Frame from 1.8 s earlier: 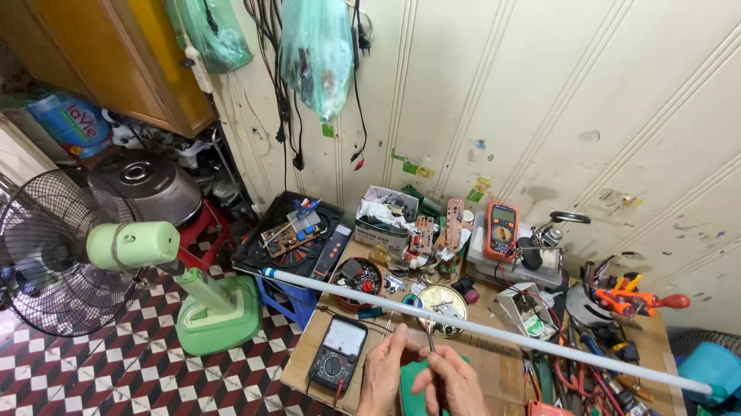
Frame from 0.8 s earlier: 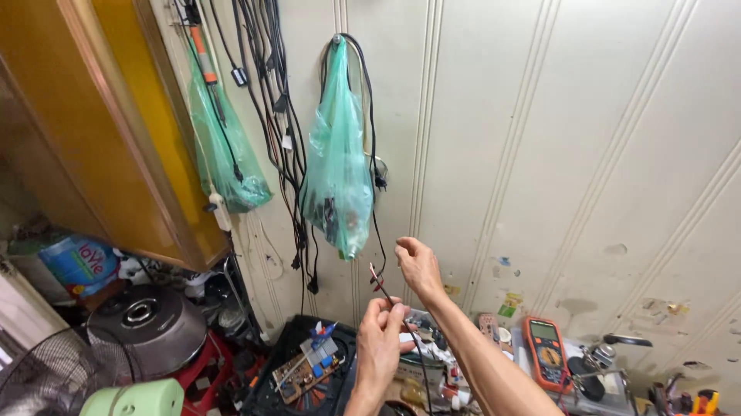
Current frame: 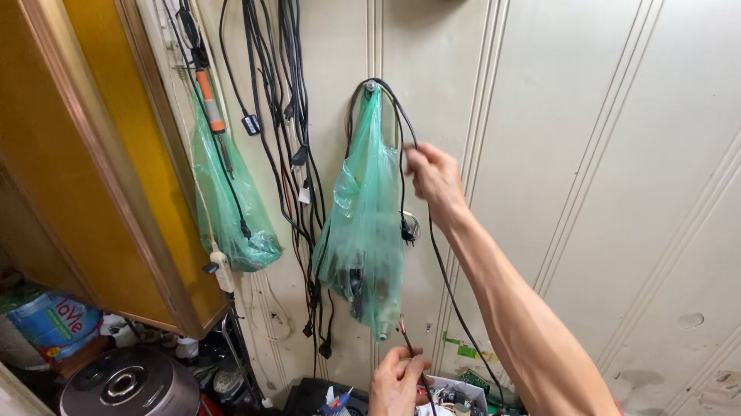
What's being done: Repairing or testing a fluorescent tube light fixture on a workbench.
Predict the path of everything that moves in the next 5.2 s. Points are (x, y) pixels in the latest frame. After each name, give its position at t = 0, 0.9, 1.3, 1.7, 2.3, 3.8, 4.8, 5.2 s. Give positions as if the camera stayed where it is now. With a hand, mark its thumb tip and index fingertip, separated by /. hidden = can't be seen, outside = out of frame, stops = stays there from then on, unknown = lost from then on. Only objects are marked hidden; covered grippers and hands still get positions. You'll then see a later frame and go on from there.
black cable with stripped wire ends: (415, 358) (384, 414) outside outside outside outside outside outside
black test cord with red and black alligator clips: (424, 185) outside outside outside outside hidden outside outside
left hand: (418, 358)/(420, 354) (355, 369)/(368, 358) (328, 380)/(339, 356) outside outside outside outside outside
right hand: (411, 152)/(402, 146) outside outside outside outside unknown

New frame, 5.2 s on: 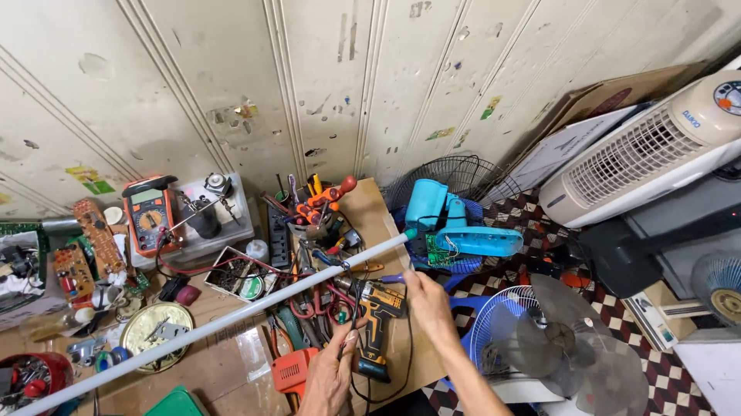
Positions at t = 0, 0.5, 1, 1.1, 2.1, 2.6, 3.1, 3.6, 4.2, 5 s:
black cable with stripped wire ends: (347, 358) (339, 365) (326, 347) (328, 348) (334, 365) (336, 357) (338, 352) (343, 341) (344, 339) (343, 347)
black test cord with red and black alligator clips: (410, 324) (400, 262) (380, 304) (376, 303) (385, 305) (397, 300) (385, 299) (391, 298) (390, 300) (391, 294)
left hand: (354, 337)/(362, 321) (358, 333)/(345, 307) (318, 310)/(337, 308) (321, 312)/(334, 308) (346, 324)/(346, 321) (348, 317)/(354, 321) (342, 316)/(352, 322) (353, 323)/(348, 317) (350, 311)/(355, 324) (358, 308)/(362, 313)
right hand: (407, 273)/(403, 283) (391, 248)/(382, 248) (366, 313)/(363, 298) (362, 312)/(359, 299) (359, 311)/(358, 311) (382, 293)/(369, 296) (362, 308)/(357, 308) (369, 303)/(367, 308) (370, 309)/(362, 309) (385, 291)/(368, 298)

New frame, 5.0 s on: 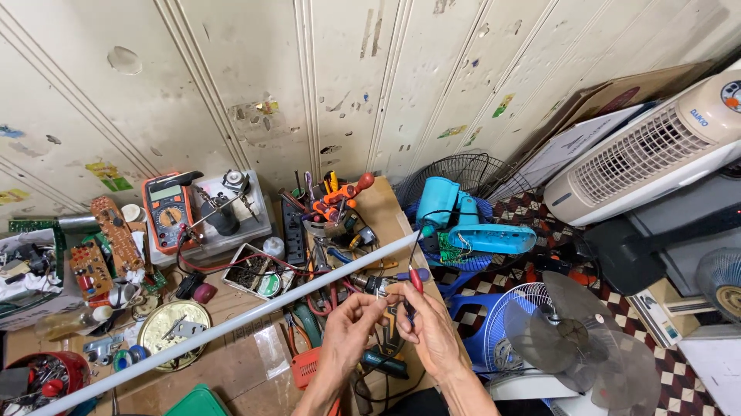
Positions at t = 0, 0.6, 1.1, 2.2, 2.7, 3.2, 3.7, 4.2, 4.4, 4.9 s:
black cable with stripped wire ends: (366, 341) (367, 322) (359, 325) (373, 320) (391, 256) (420, 219) (408, 221) (380, 218) (376, 219) (377, 223)
black test cord with red and black alligator clips: (415, 289) (415, 290) (408, 300) (402, 304) (424, 251) (448, 202) (443, 187) (420, 177) (416, 179) (417, 182)
left hand: (380, 303)/(384, 308) (385, 305)/(383, 310) (364, 294)/(366, 291) (369, 291)/(375, 287) (392, 247)/(394, 244) (423, 190)/(427, 189) (415, 170)/(415, 168) (389, 166)/(391, 163) stops
right hand: (409, 286)/(391, 292) (395, 297)/(392, 299) (416, 283)/(397, 288) (407, 294)/(393, 286) (428, 256)/(413, 248) (453, 199)/(430, 198) (445, 179)/(426, 181) (412, 172)/(397, 174) (406, 175)/(393, 175) (406, 177)/(393, 178)

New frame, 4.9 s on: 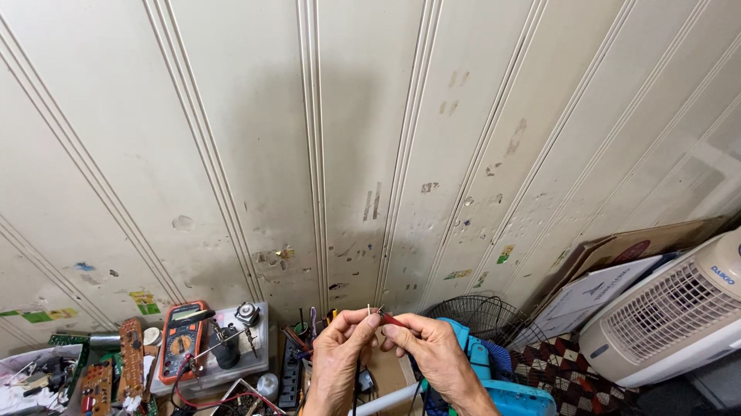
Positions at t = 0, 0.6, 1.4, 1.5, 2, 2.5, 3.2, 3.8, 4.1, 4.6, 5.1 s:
black cable with stripped wire ends: (357, 376) (360, 380) (355, 379) (354, 378) (354, 380) (353, 382) (364, 394) (370, 391) (369, 392) (408, 409) outside
black test cord with red and black alligator clips: (399, 335) (403, 336) (399, 335) (398, 333) (399, 333) (401, 336) (409, 353) (412, 351) (409, 348) (462, 355) (512, 358)
left hand: (371, 319)/(376, 315) (377, 322)/(382, 320) (372, 322)/(375, 319) (369, 321)/(373, 318) (371, 322)/(376, 319) (368, 322)/(373, 319) (381, 330)/(384, 317) (383, 324)/(389, 327) (375, 314)/(378, 320) (415, 357)/(417, 340) outside
right hand: (388, 330)/(378, 328) (393, 330)/(383, 334) (390, 329)/(379, 336) (391, 327)/(379, 331) (395, 326)/(383, 324) (394, 327)/(382, 328) (400, 331)/(386, 334) (410, 324)/(391, 328) (397, 357)/(405, 332) (469, 336)/(468, 324) (534, 344)/(525, 336)

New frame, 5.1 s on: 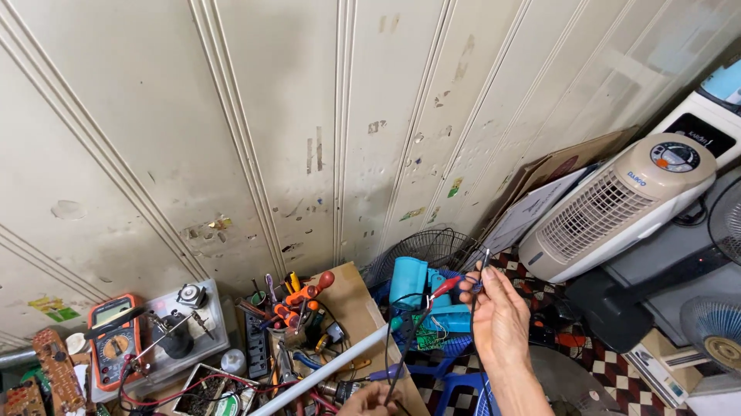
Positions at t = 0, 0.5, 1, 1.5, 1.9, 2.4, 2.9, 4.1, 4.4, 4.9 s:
long white tube light with green end caps: (315, 378) (333, 355) (336, 334) (337, 328) (337, 318) hidden hidden (317, 306) (315, 310) (310, 312)
black cable with stripped wire ends: (402, 361) (443, 351) (445, 338) (445, 337) hidden hidden hidden (390, 317) (390, 317) (381, 314)
black test cord with red and black alligator clips: (469, 289) (474, 290) (465, 282) (465, 285) (464, 288) (427, 289) (385, 297) (382, 271) (381, 271) (375, 277)
left hand: (390, 401)/(392, 397) (339, 352)/(345, 364) (334, 336)/(339, 339) (329, 329)/(329, 329) (320, 320)/(324, 319) unknown
right hand: (488, 273)/(479, 266) (491, 271)/(477, 264) (480, 263)/(463, 260) (477, 260)/(459, 259) (475, 262)/(457, 260) (435, 266)/(420, 267) (393, 279)/(382, 282) (395, 248)/(382, 248) (394, 247)/(380, 249) (385, 249)/(373, 250)

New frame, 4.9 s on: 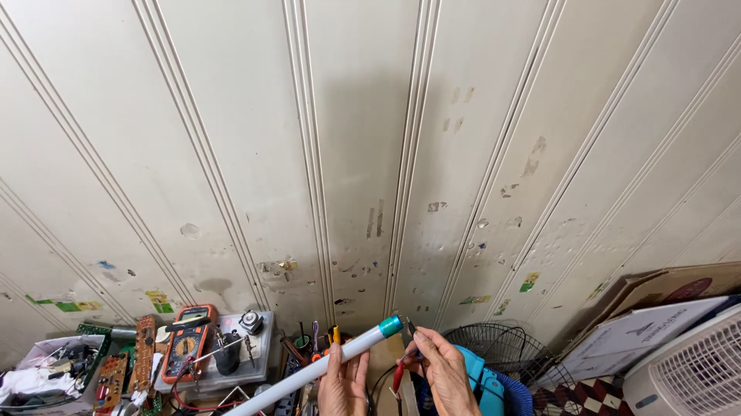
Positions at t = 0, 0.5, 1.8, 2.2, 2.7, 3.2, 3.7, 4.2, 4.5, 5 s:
long white tube light with green end caps: (303, 377) (307, 371) (288, 380) (287, 381) (285, 384) (284, 387) (283, 394) (275, 403) outside outside
black cable with stripped wire ends: (399, 406) (398, 398) (398, 409) (400, 409) (400, 409) outside outside outside outside outside
black test cord with red and black alligator clips: (404, 361) (405, 357) (402, 358) (402, 357) (402, 357) (400, 364) (407, 369) (405, 367) (427, 389) outside
left hand: (334, 347)/(340, 346) (332, 345)/(338, 344) (332, 348)/(331, 335) (333, 348)/(333, 335) (333, 350)/(333, 338) (334, 354)/(335, 339) (339, 358)/(342, 342) (346, 357)/(347, 344) (364, 372)/(367, 374) (373, 398)/(376, 400)
right hand: (421, 334)/(410, 331) (421, 332)/(410, 328) (414, 328)/(404, 334) (413, 330)/(405, 333) (414, 333)/(410, 336) (416, 333)/(406, 340) (416, 341)/(408, 346) (420, 342)/(410, 345) (440, 365)/(429, 367) outside

